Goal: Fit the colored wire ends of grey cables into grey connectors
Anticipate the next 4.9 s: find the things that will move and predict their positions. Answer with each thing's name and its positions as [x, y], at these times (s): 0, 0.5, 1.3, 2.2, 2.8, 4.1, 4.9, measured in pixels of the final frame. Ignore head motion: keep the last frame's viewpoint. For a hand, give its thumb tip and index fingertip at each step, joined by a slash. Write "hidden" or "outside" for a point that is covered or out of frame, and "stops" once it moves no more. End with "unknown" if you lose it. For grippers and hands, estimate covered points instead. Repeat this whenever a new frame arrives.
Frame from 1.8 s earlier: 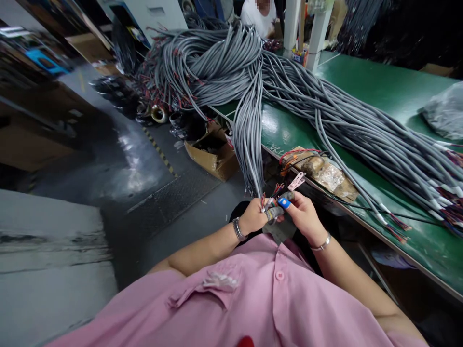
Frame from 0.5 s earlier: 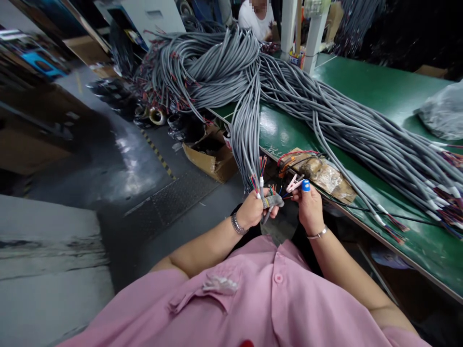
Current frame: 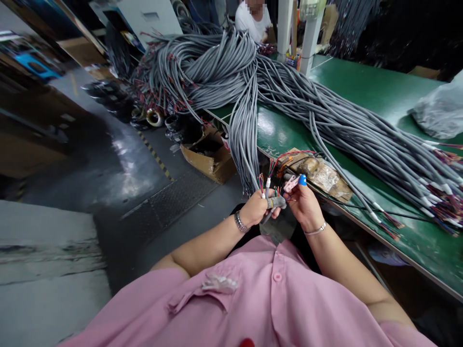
right hand: [302, 176]/[292, 182] [300, 178]/[289, 184] [299, 179]/[291, 185] [285, 196]/[285, 201] [284, 204]/[283, 202] stops

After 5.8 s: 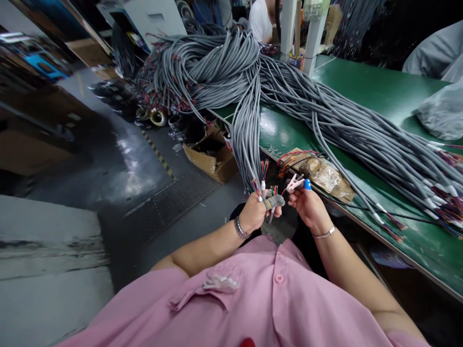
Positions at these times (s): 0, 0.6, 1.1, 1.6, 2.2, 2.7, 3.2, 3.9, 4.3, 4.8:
left hand: [283, 198]/[281, 205] [288, 193]/[284, 203] [282, 198]/[278, 205] [286, 191]/[281, 200] [290, 195]/[283, 203] [285, 206]/[282, 203] [278, 220]/[281, 214] [276, 214]/[280, 206] [279, 220]/[274, 220] [274, 204]/[275, 211]
right hand: [305, 181]/[292, 186] [305, 176]/[294, 182] [304, 180]/[292, 185] [305, 177]/[293, 182] [305, 174]/[294, 180] [306, 185]/[295, 189] [279, 218]/[277, 206] [277, 208]/[277, 211] [274, 208]/[276, 207] [278, 206]/[280, 207]

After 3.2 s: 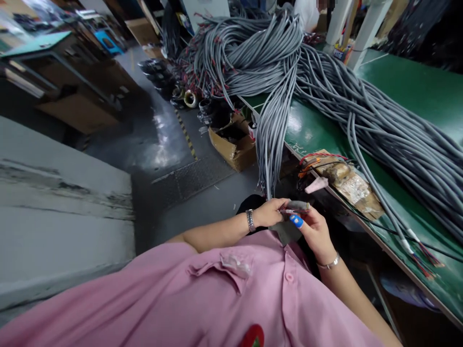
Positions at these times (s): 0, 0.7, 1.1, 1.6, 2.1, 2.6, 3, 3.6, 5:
left hand: [290, 221]/[294, 215] [291, 214]/[296, 207] [291, 221]/[286, 219] [290, 204]/[289, 211] [292, 209]/[289, 211] [292, 203]/[288, 207] [291, 203]/[286, 207] [304, 201]/[296, 205] [302, 200]/[297, 204]
right hand: [293, 218]/[293, 207] [293, 208]/[292, 211] [290, 208]/[291, 207] [294, 207]/[296, 207] [294, 203]/[295, 205] [296, 201]/[295, 203] [298, 202]/[297, 204] [330, 181]/[314, 186] [328, 182]/[314, 184]

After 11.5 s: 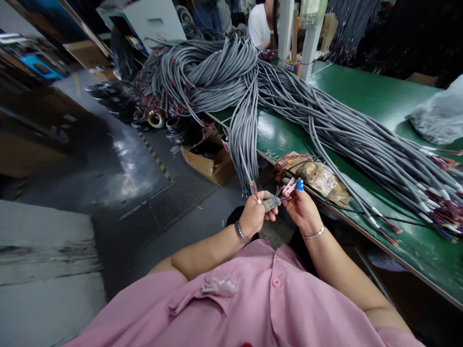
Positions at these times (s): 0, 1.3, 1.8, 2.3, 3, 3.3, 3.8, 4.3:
left hand: [280, 200]/[276, 206] [278, 206]/[276, 212] [275, 206]/[273, 212] [273, 203]/[271, 209] [274, 210]/[271, 215] [277, 204]/[276, 209] [281, 201]/[279, 206] [281, 209]/[277, 212]
right hand: [300, 181]/[290, 187] [281, 205]/[281, 206] [277, 203]/[279, 206] [277, 204]/[280, 207] [294, 196]/[287, 199] [301, 184]/[287, 190] [302, 180]/[290, 187] [307, 182]/[288, 188]

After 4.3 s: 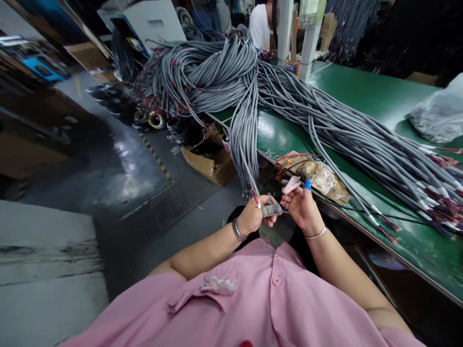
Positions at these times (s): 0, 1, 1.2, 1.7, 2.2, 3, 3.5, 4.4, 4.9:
left hand: [281, 207]/[277, 211] [277, 213]/[276, 216] [277, 213]/[276, 216] [276, 204]/[274, 209] [273, 202]/[271, 206] [281, 199]/[278, 205] [281, 216]/[278, 218] [277, 207]/[274, 212] [273, 203]/[270, 209]
right hand: [307, 181]/[288, 187] [280, 204]/[281, 207] [278, 203]/[281, 207] [279, 204]/[281, 205] [302, 188]/[290, 194] [303, 180]/[288, 186] [279, 205]/[280, 208] [279, 203]/[280, 206] [285, 200]/[283, 205]

